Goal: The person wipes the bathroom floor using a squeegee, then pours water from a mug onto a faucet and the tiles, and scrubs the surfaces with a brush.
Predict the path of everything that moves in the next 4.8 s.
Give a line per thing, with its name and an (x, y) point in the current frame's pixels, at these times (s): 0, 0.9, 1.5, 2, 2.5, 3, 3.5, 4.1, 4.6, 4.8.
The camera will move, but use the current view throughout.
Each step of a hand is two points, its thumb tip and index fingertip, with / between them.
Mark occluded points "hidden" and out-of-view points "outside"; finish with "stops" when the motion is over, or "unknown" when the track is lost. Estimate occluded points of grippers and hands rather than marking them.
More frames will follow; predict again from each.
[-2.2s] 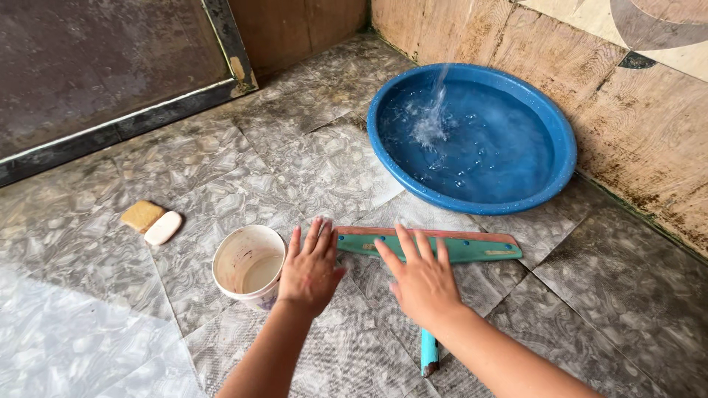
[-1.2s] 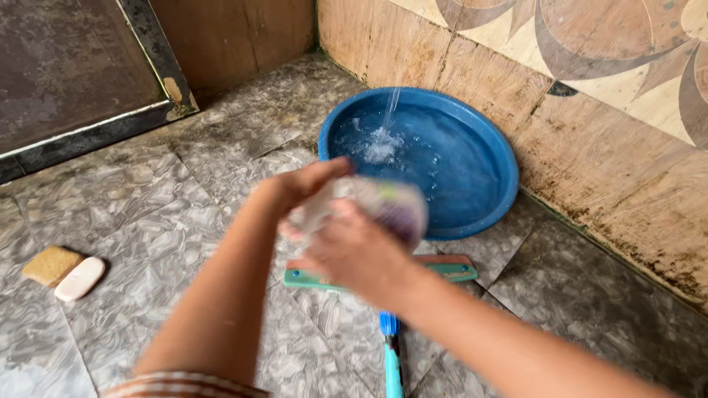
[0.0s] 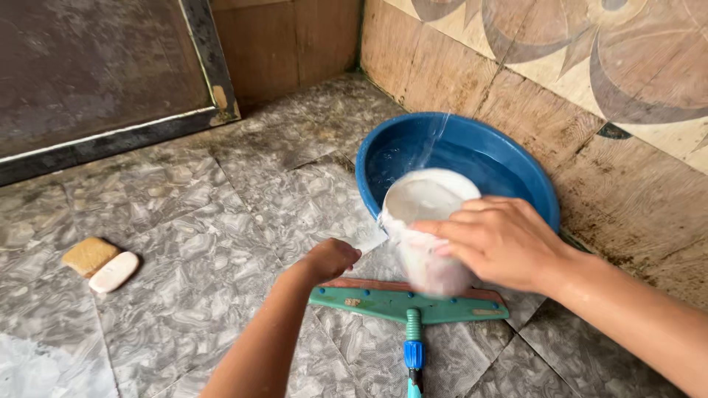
white plastic mug: (431, 230) (440, 252) (610, 369) (635, 359) (608, 353) outside outside hidden hidden hidden
left hand: (361, 253)/(353, 265) (390, 187)/(409, 202) (505, 316)/(479, 248) (535, 382)/(536, 288) (505, 346)/(480, 246) (635, 317)/(616, 214) outside unknown
right hand: (439, 256)/(417, 232) (443, 223)/(439, 217) (562, 254)/(548, 263) (485, 308)/(470, 305) (528, 280)/(494, 284) (647, 298)/(665, 237) outside unknown

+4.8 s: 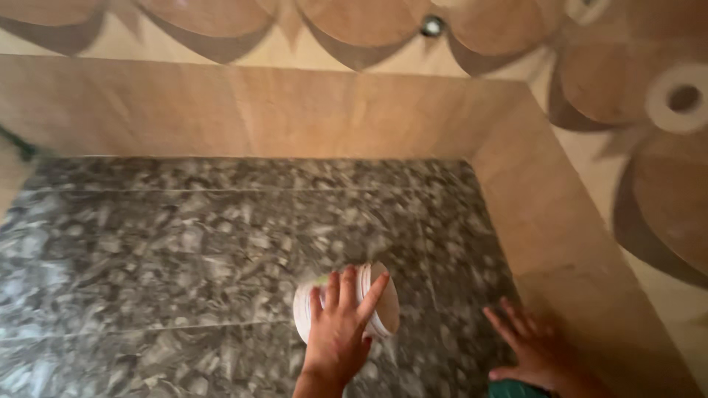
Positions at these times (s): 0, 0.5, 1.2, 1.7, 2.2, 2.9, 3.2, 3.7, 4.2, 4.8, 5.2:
white plastic mug: (346, 305) (347, 281) outside hidden hidden hidden hidden hidden hidden hidden hidden
green oval scrub brush: (515, 390) (472, 324) (55, 354) outside outside outside outside outside outside hidden outside
left hand: (366, 339)/(382, 267) (365, 317)/(383, 245) outside unknown
right hand: (498, 365)/(493, 309) (483, 351)/(463, 303) (109, 349)/outside unknown

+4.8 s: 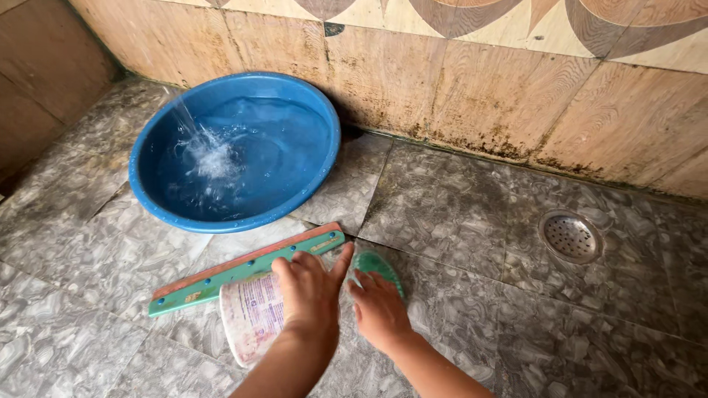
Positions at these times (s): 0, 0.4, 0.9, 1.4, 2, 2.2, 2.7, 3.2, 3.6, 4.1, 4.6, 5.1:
white plastic mug: (271, 315) (336, 285) (335, 266) (206, 149) (267, 175) (269, 157) (300, 318) (303, 342) (337, 304) (378, 267) stops
green oval scrub brush: (378, 276) (454, 272) (417, 273) (377, 273) (362, 277) (362, 277) (352, 264) (356, 264) (377, 273) (398, 291) (363, 213) (138, 288)
left hand: (327, 309)/(346, 239) (386, 301)/(418, 237) (382, 286)/(411, 224) (238, 183)/(263, 148) (277, 187)/(276, 173) (277, 176)/(257, 169) (312, 314)/(293, 294) (319, 334)/(304, 310) (325, 343)/(312, 323) (288, 340)/(299, 298) (216, 345)/(212, 307) (108, 358)/(68, 326)
right hand: (357, 305)/(350, 281) (402, 283)/(432, 250) (368, 285)/(389, 251) (398, 267)/(389, 259) (397, 268)/(389, 263) (392, 250)/(384, 245) (355, 294)/(347, 252) (353, 311)/(338, 280) (369, 304)/(382, 269) (405, 315)/(420, 280) (385, 231)/(383, 213) (194, 270)/(178, 257)

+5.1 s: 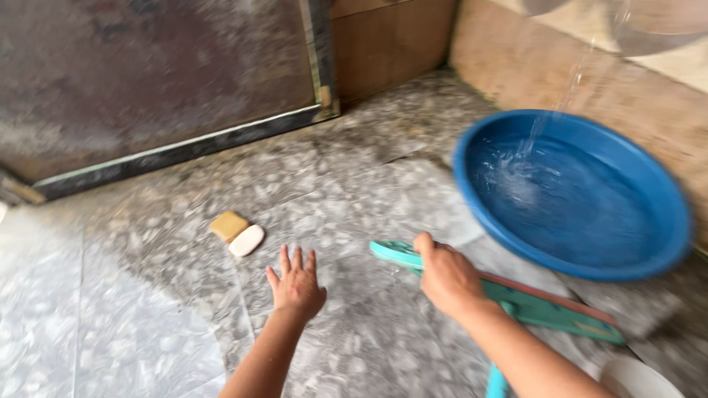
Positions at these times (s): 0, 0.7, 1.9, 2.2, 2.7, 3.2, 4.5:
green oval scrub brush: (400, 255) (339, 237) (399, 211) (377, 214) (393, 279) (438, 261) outside
yellow-brown soap bar: (228, 226) (234, 230) hidden hidden (357, 252) (268, 341) hidden
left hand: (323, 291)/(309, 250) (259, 241)/(236, 227) (372, 201)/(404, 202) (344, 197)/(375, 197) (364, 244)/(353, 238) (340, 272)/(326, 255) outside
right hand: (432, 263)/(424, 245) (345, 252)/(339, 233) (397, 220)/(401, 197) (381, 222)/(381, 197) (396, 253)/(375, 269) (455, 239)/(423, 247) outside

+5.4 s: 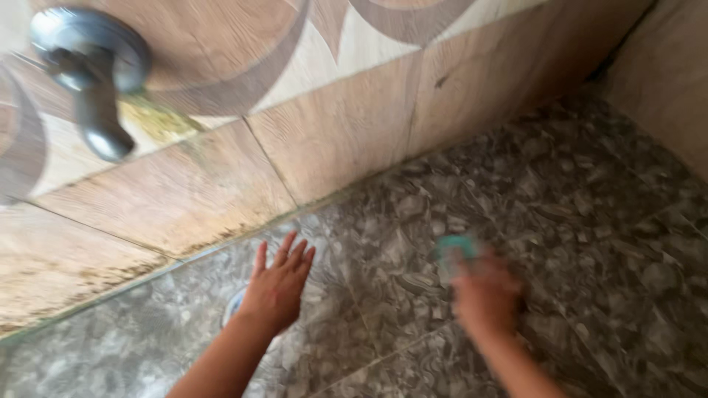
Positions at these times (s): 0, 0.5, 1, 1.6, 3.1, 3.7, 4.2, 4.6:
green oval scrub brush: (461, 256) (199, 100) (43, 71) (74, 31) outside (193, 82) (139, 96) (157, 35)
left hand: (289, 285)/(310, 246) (145, 220)/(154, 167) outside/(107, 114) (91, 151)/(193, 126) (53, 123)/(180, 100) (12, 132)/(134, 111) (19, 142)/(136, 129) (48, 152)/(154, 141)
right hand: (462, 281)/(457, 246) (224, 156)/(223, 95) (110, 146)/(9, 66) (98, 112)/(68, 81) outside (209, 46)/(216, 14) (158, 157)/(99, 135) (147, 116)/(123, 71)

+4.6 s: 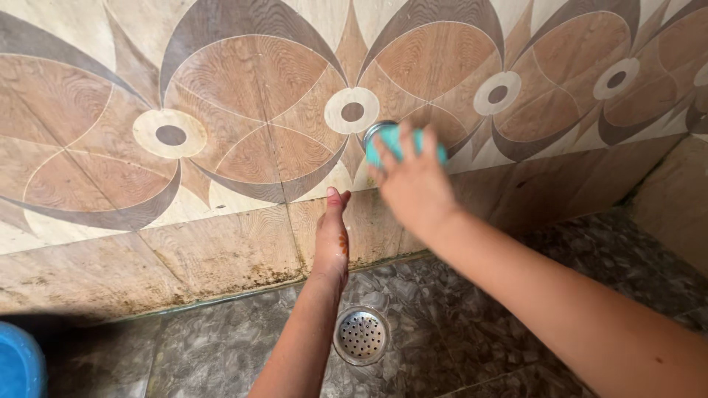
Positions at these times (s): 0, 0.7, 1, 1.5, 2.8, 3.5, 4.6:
green oval scrub brush: (405, 147) (397, 178) (397, 176) (415, 175) (389, 228) outside (615, 280)
left hand: (330, 192)/(347, 193) (305, 208)/(324, 211) (312, 205)/(332, 207) (317, 208)/(336, 210) (392, 242)/(385, 230) (523, 311)/(502, 266) (545, 296)/(529, 272)
right hand: (387, 182)/(373, 158) (411, 165)/(403, 145) (416, 170)/(396, 155) (444, 164)/(439, 149) (381, 269)/(389, 207) outside (598, 298)/(599, 285)

